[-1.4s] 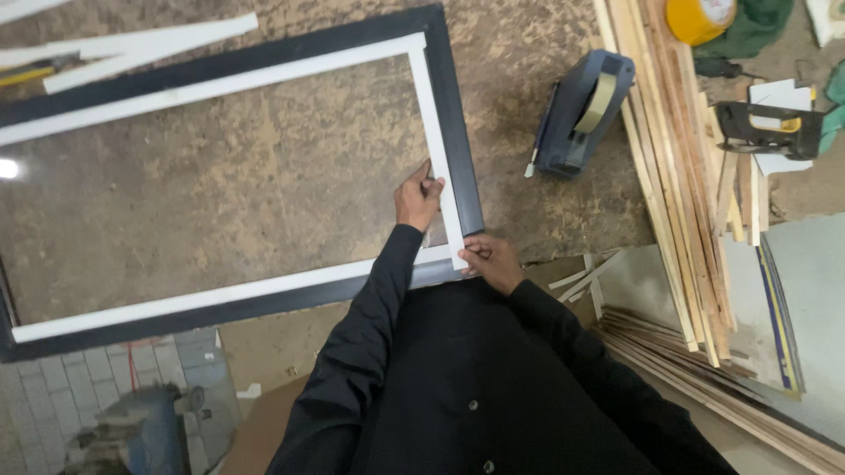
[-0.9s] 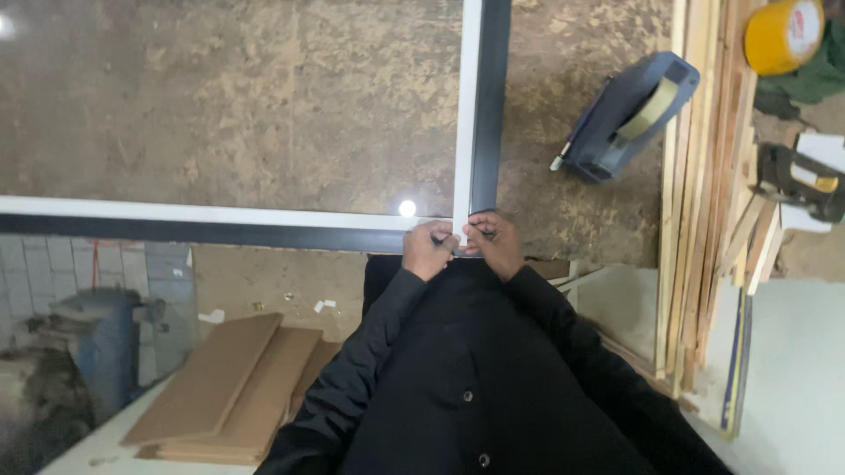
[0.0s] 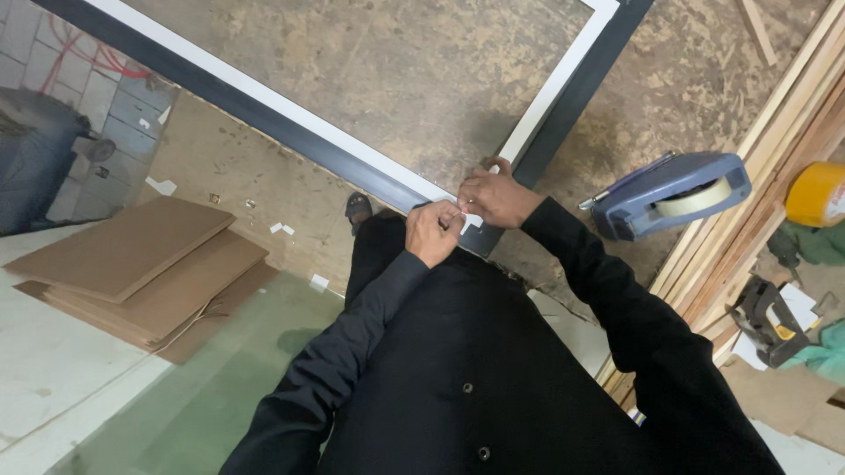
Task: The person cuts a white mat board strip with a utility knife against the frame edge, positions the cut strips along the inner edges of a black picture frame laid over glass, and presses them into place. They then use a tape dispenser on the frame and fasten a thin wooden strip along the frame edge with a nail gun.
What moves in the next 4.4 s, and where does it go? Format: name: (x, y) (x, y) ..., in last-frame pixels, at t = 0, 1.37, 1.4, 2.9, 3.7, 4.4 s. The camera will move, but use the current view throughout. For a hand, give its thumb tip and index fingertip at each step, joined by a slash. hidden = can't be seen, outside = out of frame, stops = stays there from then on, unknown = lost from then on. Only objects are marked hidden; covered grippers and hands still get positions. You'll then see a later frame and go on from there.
white mat board strip: (544, 103) (552, 99) (554, 100) (548, 107) (539, 119) (534, 126)
left hand: (463, 214)/(459, 215) (495, 166)/(499, 152) (496, 165)/(499, 148) (496, 175)/(499, 162) (504, 174)/(510, 153) (482, 205)/(501, 176)
right hand: (464, 211)/(467, 208) (470, 231)/(461, 229) (469, 231)/(461, 229) (518, 142)/(516, 129) (509, 145)/(546, 86) (515, 149)/(550, 95)

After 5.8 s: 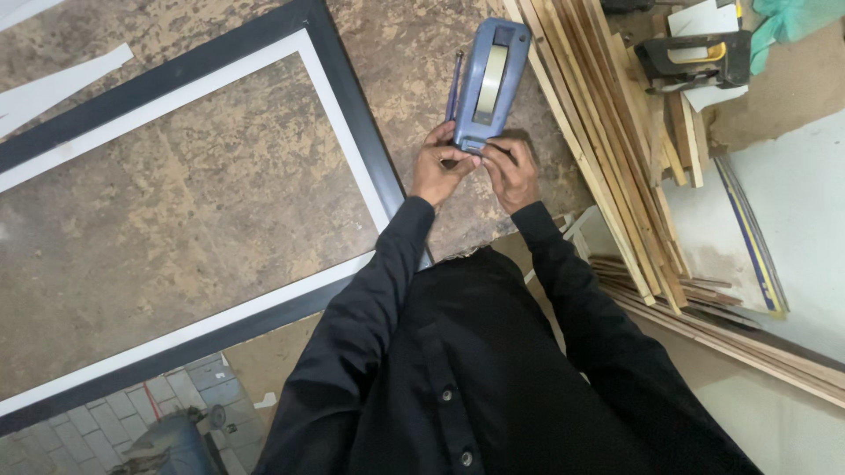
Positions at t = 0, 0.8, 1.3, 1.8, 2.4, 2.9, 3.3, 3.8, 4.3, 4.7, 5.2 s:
left hand: (482, 157)/(477, 151) (488, 147)/(451, 99) (473, 152)/(460, 109) (420, 161)/(395, 121) (330, 271)/(286, 245) (363, 260)/(333, 227) (369, 268)/(342, 239) (379, 256)/(334, 222) (389, 254)/(341, 222) (393, 251)/(347, 213) (401, 258)/(357, 194)
right hand: (486, 161)/(485, 150) (483, 154)/(497, 126) (486, 156)/(482, 141) (487, 155)/(481, 138) (394, 239)/(383, 217) (399, 239)/(386, 217) stops

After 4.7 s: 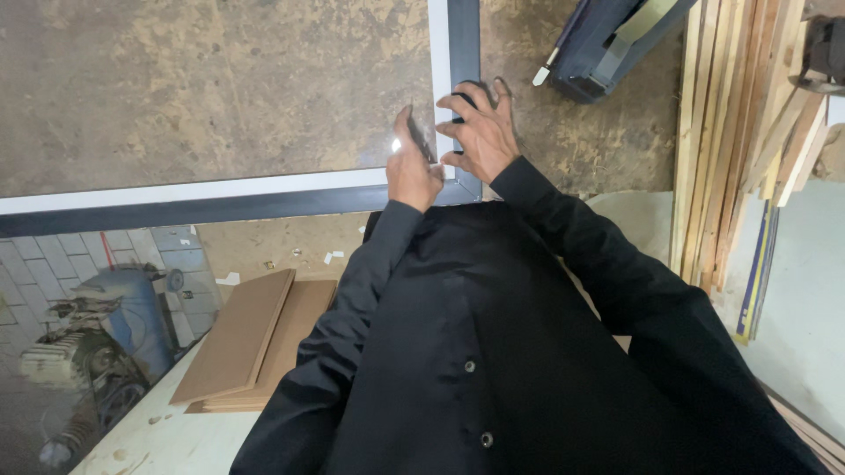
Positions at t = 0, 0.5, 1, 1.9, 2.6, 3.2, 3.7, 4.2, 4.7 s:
left hand: (436, 169)/(401, 108) (443, 179)/(427, 88) (452, 179)/(424, 82) (450, 176)/(455, 88) (452, 177)/(431, 80) (442, 180)/(416, 81) (459, 177)/(385, 98) (454, 181)/(371, 105) (386, 75)/outside
right hand: (450, 163)/(443, 133) (451, 163)/(443, 133) (450, 164)/(443, 134) (448, 162)/(441, 130) (451, 163)/(443, 132) (450, 164)/(443, 134) (451, 164)/(444, 133) (452, 165)/(446, 133) (428, 58)/(430, 18)

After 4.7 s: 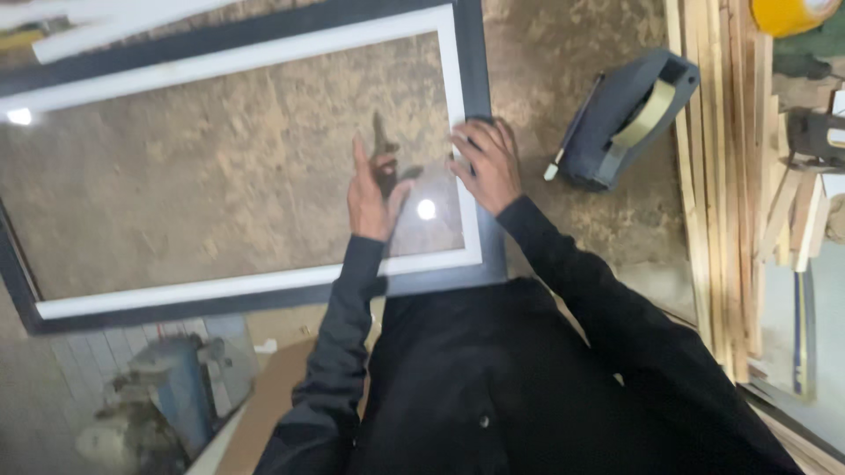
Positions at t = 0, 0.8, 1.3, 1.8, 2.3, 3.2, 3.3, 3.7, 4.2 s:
left hand: (418, 184)/(356, 133) (436, 30)/outside (437, 34)/outside (443, 27)/outside (439, 9)/outside outside outside (445, 14)/outside (445, 3)/outside
right hand: (452, 168)/(452, 139) (443, 73)/(447, 45) (447, 73)/(447, 41) (447, 71)/(448, 38) stops

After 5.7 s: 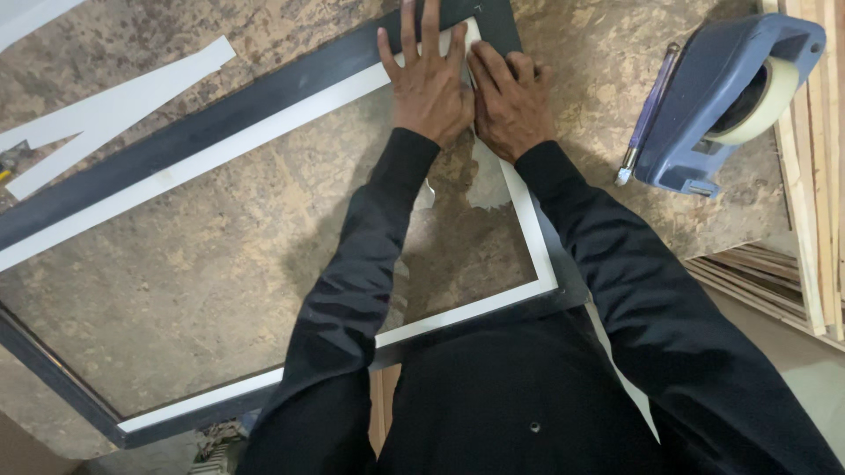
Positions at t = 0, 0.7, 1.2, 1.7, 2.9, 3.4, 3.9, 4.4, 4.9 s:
left hand: (458, 81)/(461, 21) (452, 85)/(448, 31) (469, 87)/(458, 29) (454, 141)/(425, 92) (642, 179)/(636, 157) (712, 159)/(670, 96) (646, 166)/(650, 120) (525, 312)/(479, 286) (328, 395)/(284, 378)
right hand: (478, 88)/(475, 52) (482, 92)/(477, 56) (483, 90)/(477, 57) (479, 92)/(478, 55) (691, 184)/(704, 174) (679, 178)/(736, 148) (683, 182)/(700, 169) (568, 200)/(582, 181) (129, 152)/(85, 122)

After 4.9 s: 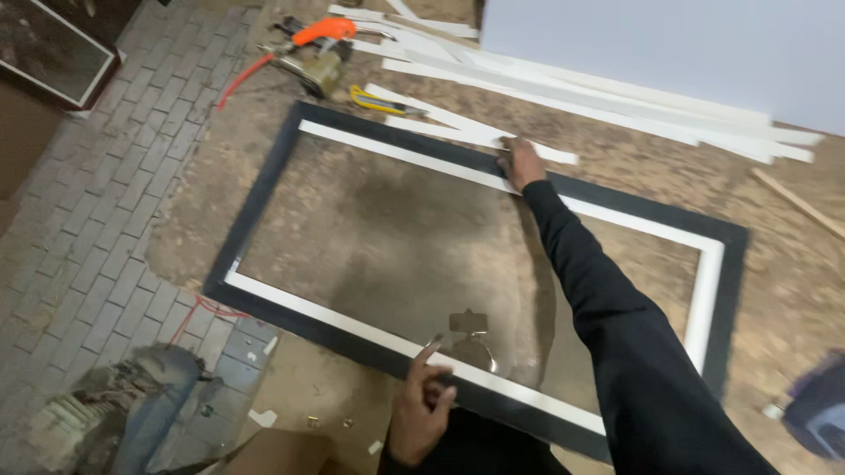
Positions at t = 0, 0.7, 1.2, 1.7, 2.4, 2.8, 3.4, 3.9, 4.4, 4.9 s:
white mat board strip: (475, 139) (511, 131) (386, 241) (235, 281) (278, 231) (298, 202) (286, 213) (291, 210) stops
left hand: (452, 389)/(433, 344) (363, 358)/(339, 321) (344, 328)/(283, 284) (174, 333)/(102, 280) (228, 345)/(201, 303) (255, 311)/(217, 279) (244, 303)/(209, 285) (250, 297)/(213, 280) (248, 292)/(207, 279) (249, 292)/(206, 277)
right hand: (491, 156)/(495, 131) (530, 124)/(524, 118) (445, 210)/(437, 206) (277, 263)/(259, 264) (262, 266)/(276, 246) (303, 200)/(313, 166) (291, 205)/(302, 180) (303, 207)/(310, 178) stops

